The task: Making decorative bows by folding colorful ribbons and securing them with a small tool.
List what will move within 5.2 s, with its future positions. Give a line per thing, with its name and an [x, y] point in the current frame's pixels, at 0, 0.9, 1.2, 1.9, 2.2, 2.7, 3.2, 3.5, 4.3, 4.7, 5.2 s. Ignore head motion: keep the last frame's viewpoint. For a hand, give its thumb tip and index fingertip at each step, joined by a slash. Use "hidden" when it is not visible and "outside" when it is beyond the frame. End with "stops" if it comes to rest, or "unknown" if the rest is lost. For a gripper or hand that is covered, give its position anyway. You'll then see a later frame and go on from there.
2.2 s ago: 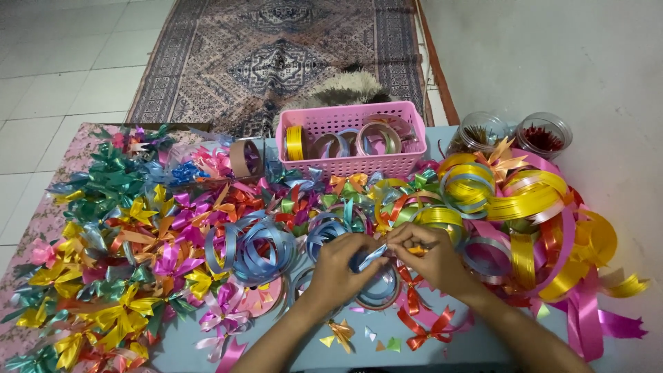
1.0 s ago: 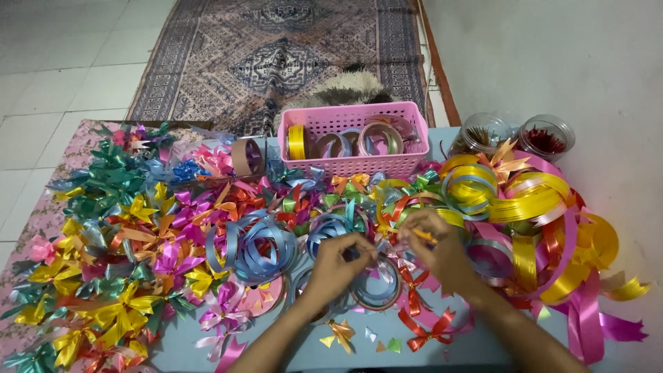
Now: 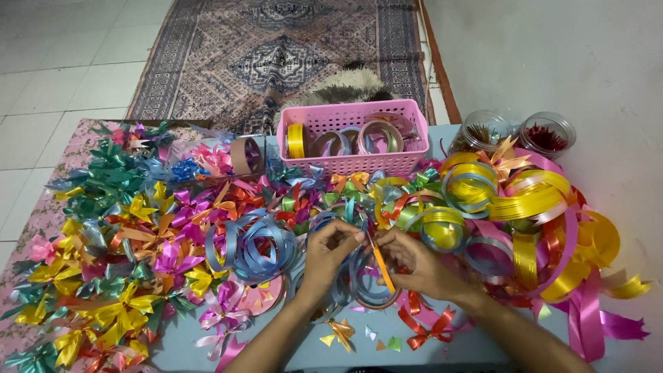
orange-handled scissors: [379, 260] [380, 258] [380, 256] [425, 216] [437, 242] [413, 262] [411, 291] [408, 290] [405, 297] [413, 272] [430, 247]
long light blue ribbon strip: [364, 236] [365, 235] [365, 235] [353, 233] [346, 233] [374, 248] [389, 251] [394, 266] [351, 271] [350, 264] [342, 229]
left hand: [365, 236]/[365, 234] [367, 237]/[365, 234] [365, 236]/[363, 231] [359, 231]/[352, 232] [346, 221]/[342, 216] [360, 237]/[363, 233] [377, 260]/[384, 251] [365, 266]/[373, 247] [317, 216]/[326, 210] [307, 214]/[312, 209] [279, 205]/[277, 199]
right hand: [379, 285]/[379, 250] [375, 275]/[375, 248] [376, 271]/[374, 245] [435, 243]/[426, 195] [407, 243]/[408, 240] [395, 249]/[398, 252] [386, 282]/[376, 277] [390, 287]/[385, 282] [383, 286]/[371, 281] [387, 257]/[382, 256] [402, 233]/[396, 229]

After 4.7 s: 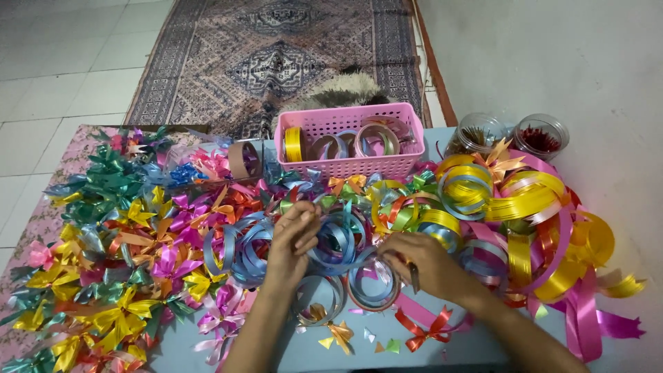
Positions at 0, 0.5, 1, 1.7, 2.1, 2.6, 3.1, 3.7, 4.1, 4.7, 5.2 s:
orange-handled scissors: [412, 271] [428, 247] [431, 241] [428, 249] [423, 237] [431, 211] [430, 205] [427, 202] [428, 203] [436, 213] [440, 223]
long light blue ribbon strip: [350, 264] [342, 230] [340, 241] [357, 264] [372, 247] [386, 221] [382, 221] [378, 220] [382, 223] [360, 243] [357, 245]
left hand: [307, 214]/[312, 210] [280, 206]/[277, 200] [277, 209]/[277, 201] [315, 215]/[323, 223] [376, 223]/[379, 218] [379, 210]/[383, 209] [385, 219]/[382, 198] [378, 208]/[379, 197] [380, 209]/[380, 198] [374, 213]/[374, 203] [378, 225]/[381, 219]
right hand: [386, 257]/[382, 256] [401, 233]/[396, 229] [405, 224]/[401, 220] [396, 246]/[387, 238] [390, 240]/[384, 229] [396, 205]/[387, 190] [398, 201]/[389, 192] [393, 200]/[389, 196] [395, 200]/[389, 196] [399, 206]/[385, 205] [399, 221]/[388, 223]

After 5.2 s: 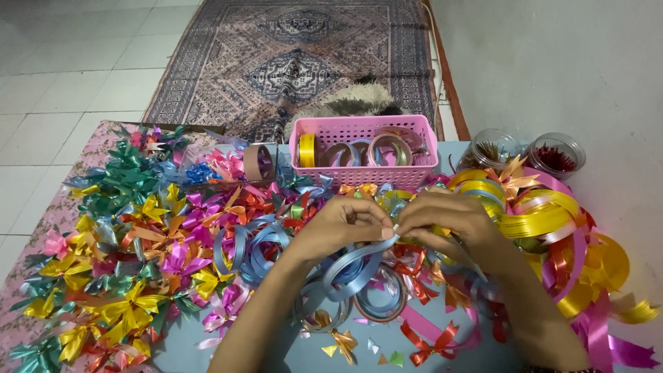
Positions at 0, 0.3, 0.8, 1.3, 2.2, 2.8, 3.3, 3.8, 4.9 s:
orange-handled scissors: [452, 235] [454, 234] [453, 227] [443, 217] [456, 223] [459, 225] [458, 233] [448, 218] [420, 206]
long light blue ribbon strip: [365, 254] [368, 246] [377, 241] [377, 245] [388, 221] [397, 217] [393, 223] [398, 214] [383, 215]
left hand: [387, 234]/[390, 228] [389, 227]/[391, 220] [390, 225]/[392, 219] [393, 225]/[391, 214] [395, 224]/[399, 223] [392, 218]/[391, 204] [389, 224]/[392, 218] [393, 217]/[397, 214] [374, 227]/[377, 221]
right hand: [409, 231]/[398, 233] [410, 226]/[399, 226] [408, 218]/[400, 217] [405, 217]/[401, 214] [414, 218]/[409, 218] [413, 217]/[411, 215] [410, 222]/[406, 222] [404, 216]/[406, 214] [397, 211]/[393, 193]

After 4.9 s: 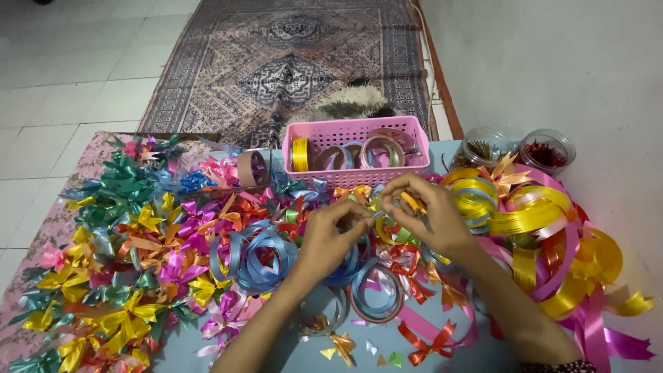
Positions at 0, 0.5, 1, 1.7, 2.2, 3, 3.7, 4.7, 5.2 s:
orange-handled scissors: [413, 204] [391, 253] [380, 270] [407, 250] [406, 254] [416, 253] [417, 255] [425, 272] [432, 278]
long light blue ribbon strip: [377, 214] [359, 228] [366, 239] [386, 252] [386, 259] [384, 253] [386, 259] stops
left hand: [369, 226]/[372, 220] [357, 234]/[357, 225] [360, 241]/[364, 232] [379, 261]/[378, 247] [382, 266]/[385, 261] [377, 262]/[379, 253] [377, 268]/[380, 260] stops
right hand: [390, 210]/[386, 192] [388, 270]/[381, 239] [380, 288]/[377, 254] [397, 265]/[401, 236] [395, 269]/[410, 246] [390, 264]/[387, 244] [397, 266]/[395, 241] [398, 264]/[392, 254] [399, 269]/[395, 264]

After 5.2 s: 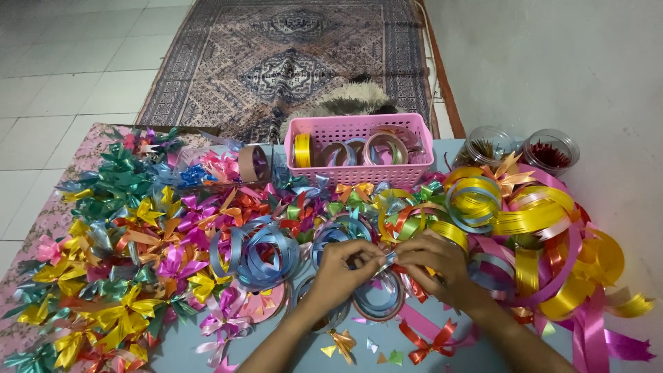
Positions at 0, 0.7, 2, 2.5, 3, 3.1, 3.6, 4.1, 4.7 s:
orange-handled scissors: [435, 276] [437, 278] [424, 260] [418, 244] [399, 270] [395, 270] [385, 272] stops
long light blue ribbon strip: [387, 260] [386, 260] [390, 252] [380, 250] [361, 241] [362, 241] [372, 246] stops
left hand: [382, 263]/[384, 258] [382, 260]/[386, 259] [384, 263]/[386, 256] [374, 254]/[378, 252] [361, 239]/[361, 241] [360, 238]/[360, 241] [372, 247]/[367, 253] stops
right hand: [402, 266]/[398, 261] [399, 265]/[397, 258] [398, 260]/[401, 253] [410, 261]/[402, 224] [389, 295]/[380, 256] [383, 292]/[374, 256] [373, 294]/[374, 268] [372, 295]/[373, 269] [375, 288]/[374, 266]

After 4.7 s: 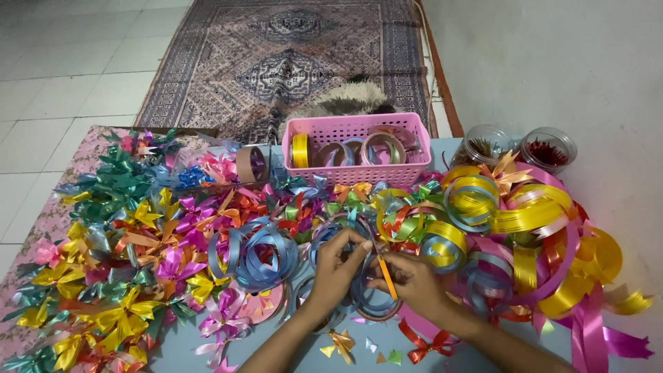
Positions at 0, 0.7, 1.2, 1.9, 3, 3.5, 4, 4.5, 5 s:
orange-handled scissors: [384, 270] [394, 260] [400, 257] [440, 238] hidden hidden hidden hidden hidden
long light blue ribbon strip: [370, 248] [355, 241] [348, 237] [372, 253] [376, 243] [371, 255] [364, 247] [356, 234] [383, 272]
left hand: [369, 245]/[366, 251] [360, 241]/[351, 222] [403, 282]/[397, 252] [365, 246]/[369, 233] [377, 254]/[384, 246] [311, 221]/[316, 217] [298, 216]/[297, 217] [262, 213]/[259, 214] [371, 253]/[372, 264]
right hand: [374, 288]/[373, 266] [377, 274]/[386, 243] [398, 276]/[387, 239] [429, 241]/[418, 236] [394, 283]/[390, 274] [399, 266]/[399, 258] [414, 245]/[413, 240] [426, 233]/[424, 228] [406, 272]/[397, 245]

